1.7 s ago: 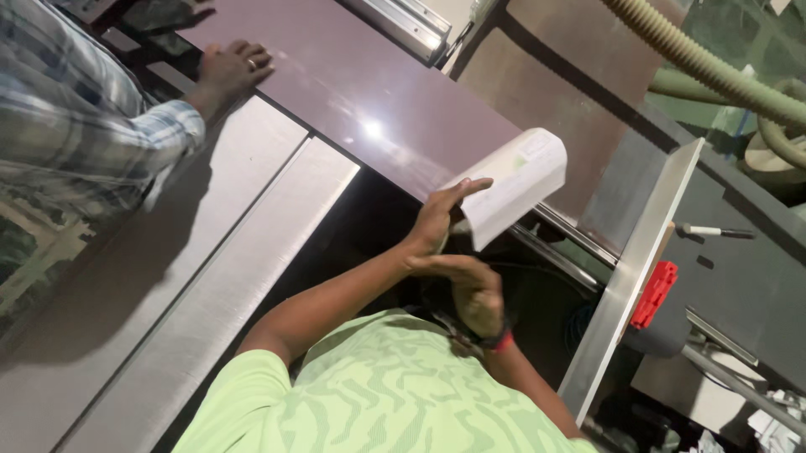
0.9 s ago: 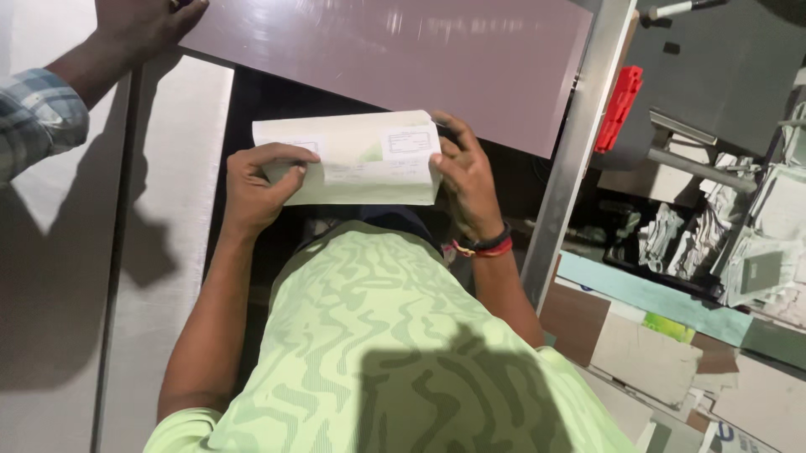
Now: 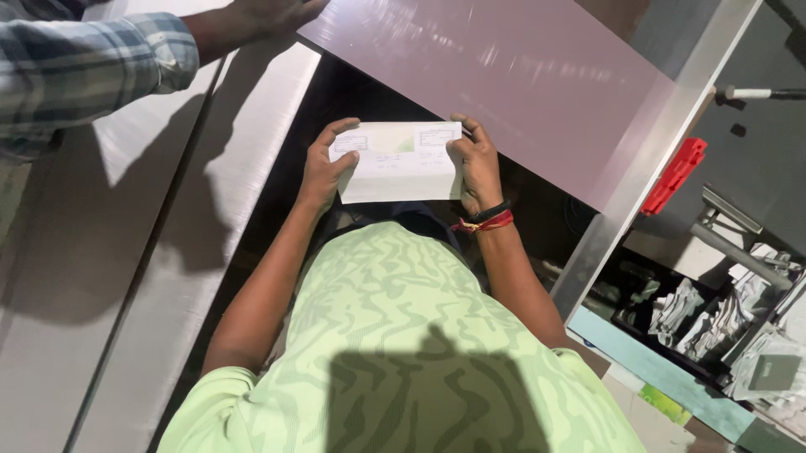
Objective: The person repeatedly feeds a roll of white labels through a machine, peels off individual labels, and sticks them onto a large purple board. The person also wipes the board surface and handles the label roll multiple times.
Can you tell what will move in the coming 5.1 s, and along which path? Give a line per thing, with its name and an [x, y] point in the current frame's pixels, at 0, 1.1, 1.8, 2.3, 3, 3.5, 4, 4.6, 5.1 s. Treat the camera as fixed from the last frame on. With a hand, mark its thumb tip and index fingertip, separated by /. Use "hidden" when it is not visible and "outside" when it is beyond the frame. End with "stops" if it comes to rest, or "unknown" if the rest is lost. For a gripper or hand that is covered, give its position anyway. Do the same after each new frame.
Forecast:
white paper label sheets: [398, 161] [391, 167] [462, 73] [460, 69] outside outside outside outside outside
large purple board: [491, 82] [491, 82] [491, 82] [517, 54] outside outside outside outside outside
left hand: [357, 159]/[359, 126] [335, 149]/[347, 143] [427, 101]/[460, 70] [452, 138]/[455, 74] [489, 68]/[495, 4] outside outside outside outside
right hand: [450, 145]/[451, 116] [448, 151]/[455, 118] [516, 140]/[535, 122] [492, 161]/[529, 112] [522, 106]/[561, 52] outside outside outside outside

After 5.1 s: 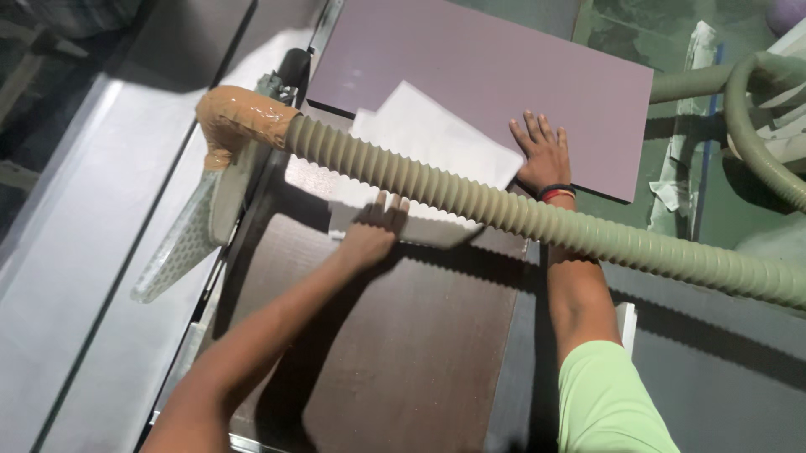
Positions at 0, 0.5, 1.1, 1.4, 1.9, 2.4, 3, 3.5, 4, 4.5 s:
white paper label sheets: [422, 151] [400, 292] outside outside outside outside outside outside outside outside
large purple board: [485, 91] [509, 116] [509, 116] hidden hidden hidden hidden hidden hidden hidden
left hand: [391, 223]/[401, 200] [362, 341]/[379, 309] outside outside outside outside outside outside outside outside
right hand: [487, 158]/[505, 108] [522, 294]/[527, 276] outside/[431, 451] outside outside outside outside unknown

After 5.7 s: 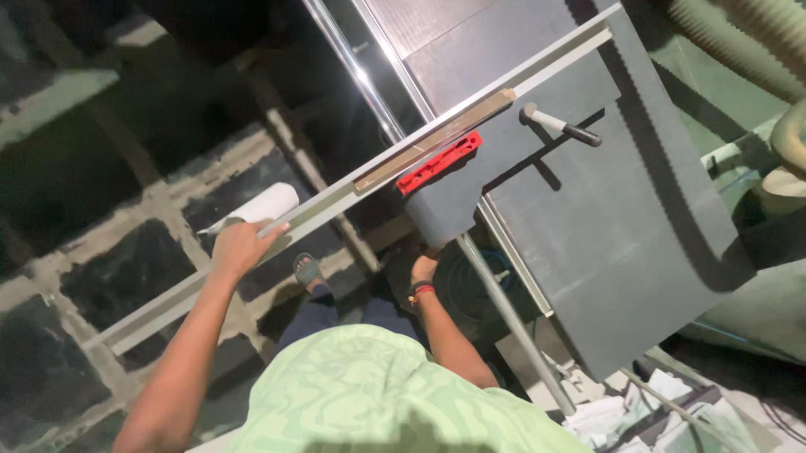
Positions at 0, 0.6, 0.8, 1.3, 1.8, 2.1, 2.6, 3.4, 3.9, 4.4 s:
white paper label sheets: [256, 208] [281, 181] [280, 171] [242, 114] [216, 70] [222, 79] [226, 71] [225, 80] [260, 37] [255, 36]
aluminium saw fence with red block and lever: [426, 145] [428, 158] [422, 162] [396, 115] [371, 53] [364, 73] [354, 65] [362, 68] [350, 55] [349, 71]
left hand: [291, 225]/[276, 220] [331, 219]/[298, 196] [323, 217]/[297, 188] [286, 168]/[258, 130] [253, 122]/[232, 88] [255, 129]/[237, 101] [260, 110]/[239, 92] [255, 118]/[236, 99] [296, 91]/[269, 64] [285, 88]/[263, 54]
right hand: [430, 230]/[410, 233] [470, 197]/[495, 181] [459, 205]/[491, 187] [432, 153]/[464, 139] [401, 51]/[421, 34] outside [375, 26]/[374, 29] [436, 59]/[444, 35] [394, 86]/[422, 69] [388, 115]/[418, 83]

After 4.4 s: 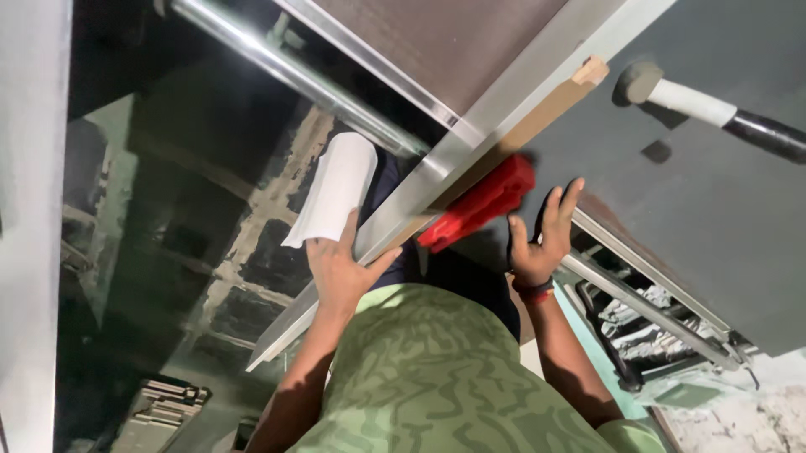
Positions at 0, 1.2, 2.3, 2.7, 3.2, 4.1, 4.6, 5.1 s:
white paper label sheets: [334, 190] [320, 175] [327, 146] [296, 125] [333, 168] [328, 190] [252, 182] [235, 393]
aluminium saw fence with red block and lever: [451, 170] [429, 132] [419, 134] stops
left hand: [400, 250]/[354, 210] [384, 244]/[342, 201] [318, 166]/[327, 155] [310, 165]/[315, 154] [335, 211]/[339, 218] [327, 217]/[330, 221] [261, 208]/[258, 205] [189, 421]/[209, 403]
right hand: [517, 215]/[558, 185] [510, 192]/[556, 157] [566, 245]/[572, 226] [513, 254]/[491, 247] [493, 153]/[482, 142] [471, 149]/[470, 142] [500, 216]/[504, 217] [427, 291]/[405, 264]

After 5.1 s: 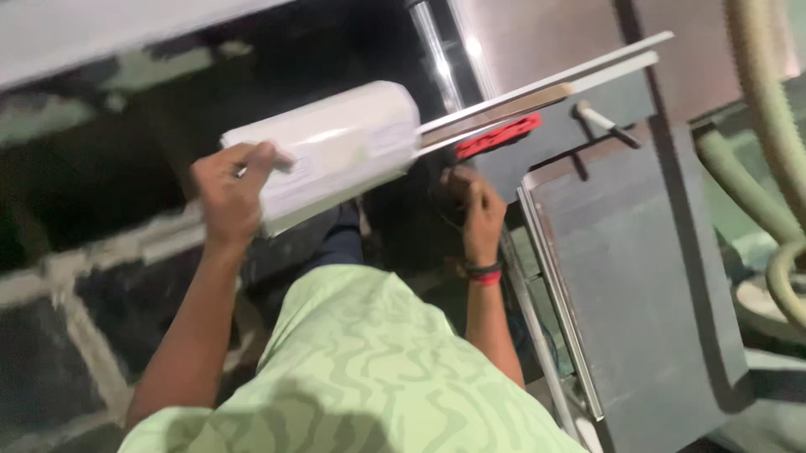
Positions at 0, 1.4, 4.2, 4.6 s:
white paper label sheets: [327, 154] [187, 170] [110, 127] [108, 128]
small white label: hidden [248, 191] hidden [418, 19]
left hand: [272, 148]/[282, 159] [229, 207]/[231, 203] [154, 158]/[132, 132] [147, 135]/[101, 127]
right hand: [470, 187]/[455, 175] [266, 214]/[272, 190] outside [407, 16]/[417, 23]

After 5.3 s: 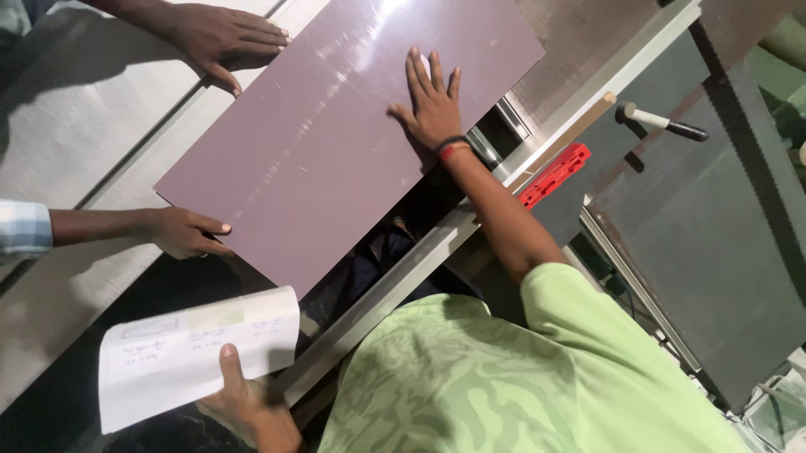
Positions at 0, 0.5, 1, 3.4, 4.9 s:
white paper label sheets: [196, 356] [207, 348] [226, 340] [761, 252] [439, 276]
large purple board: [350, 126] [350, 124] [378, 138] hidden hidden
small white label: [417, 67] [418, 69] [447, 92] hidden hidden
left hand: [232, 347]/[209, 338] [242, 343]/[205, 330] [269, 340]/[215, 315] unknown
right hand: [384, 106]/[408, 51] [400, 135]/[414, 69] [404, 142]/[425, 111] [800, 281]/outside [501, 275]/[495, 250]

